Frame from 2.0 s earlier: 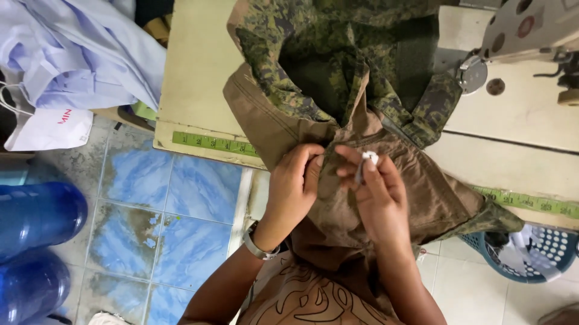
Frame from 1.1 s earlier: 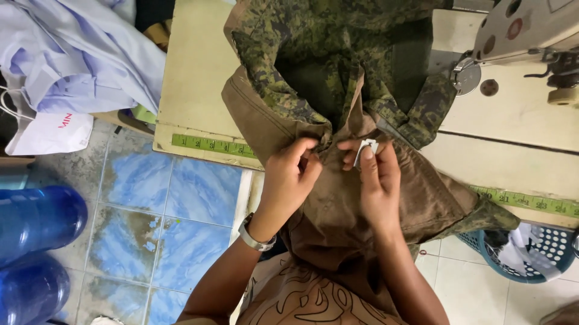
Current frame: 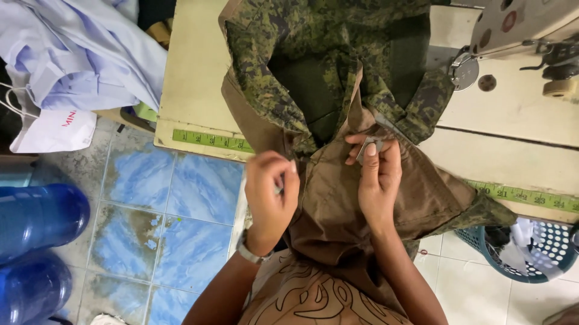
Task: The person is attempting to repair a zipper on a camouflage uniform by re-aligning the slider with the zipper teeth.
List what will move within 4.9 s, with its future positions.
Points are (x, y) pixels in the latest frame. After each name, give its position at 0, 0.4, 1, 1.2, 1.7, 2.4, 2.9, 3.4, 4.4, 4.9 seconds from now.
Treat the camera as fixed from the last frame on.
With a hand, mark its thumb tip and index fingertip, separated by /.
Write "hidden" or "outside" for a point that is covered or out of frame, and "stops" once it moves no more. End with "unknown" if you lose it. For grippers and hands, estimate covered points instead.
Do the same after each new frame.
camouflage and brown uniform garment: (356, 128) (358, 125) (353, 123) (354, 123) (365, 121) (357, 123) stops
small razor blade with white wrap: (370, 147) (371, 144) (332, 163) (335, 162) (363, 137) (329, 168) (329, 167) (337, 169) (324, 169) (325, 168)
left hand: (298, 164)/(297, 159) (307, 158)/(309, 159) (308, 159)/(308, 162) (301, 155)/(306, 150) (323, 165)/(322, 166) (315, 162)/(315, 165) (314, 162)/(316, 169) (318, 164)/(315, 164) (314, 163)/(313, 166) (312, 162)/(313, 165)
right hand: (374, 142)/(363, 149) (374, 139)/(363, 146) (331, 160)/(332, 170) (336, 159)/(331, 166) (366, 136)/(360, 143) (328, 170)/(331, 180) (327, 168)/(331, 181) (337, 168)/(331, 178) (323, 170)/(326, 181) (323, 169)/(326, 180)

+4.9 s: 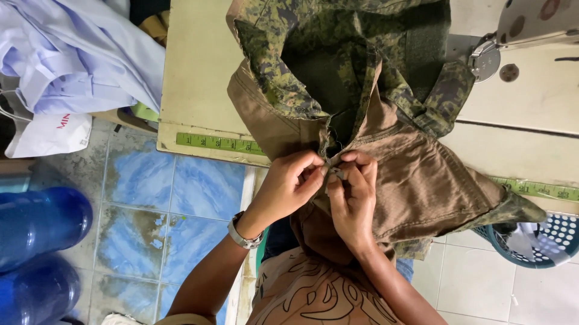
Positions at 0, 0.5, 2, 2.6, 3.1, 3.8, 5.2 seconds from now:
camouflage and brown uniform garment: (372, 126) (372, 127) (371, 125) (371, 124) (370, 124) (374, 137) (376, 111)
left hand: (323, 169)/(324, 172) (322, 169)/(325, 172) (324, 168)/(323, 172) (321, 167)/(321, 173) (320, 172)/(318, 170) (297, 222)/(300, 217) (304, 198)/(299, 191)
right hand: (334, 174)/(338, 186) (335, 175)/(337, 186) (333, 177)/(335, 189) (332, 179)/(332, 194) (343, 179)/(340, 185) (436, 122)/(444, 126) (480, 235)/(476, 246)

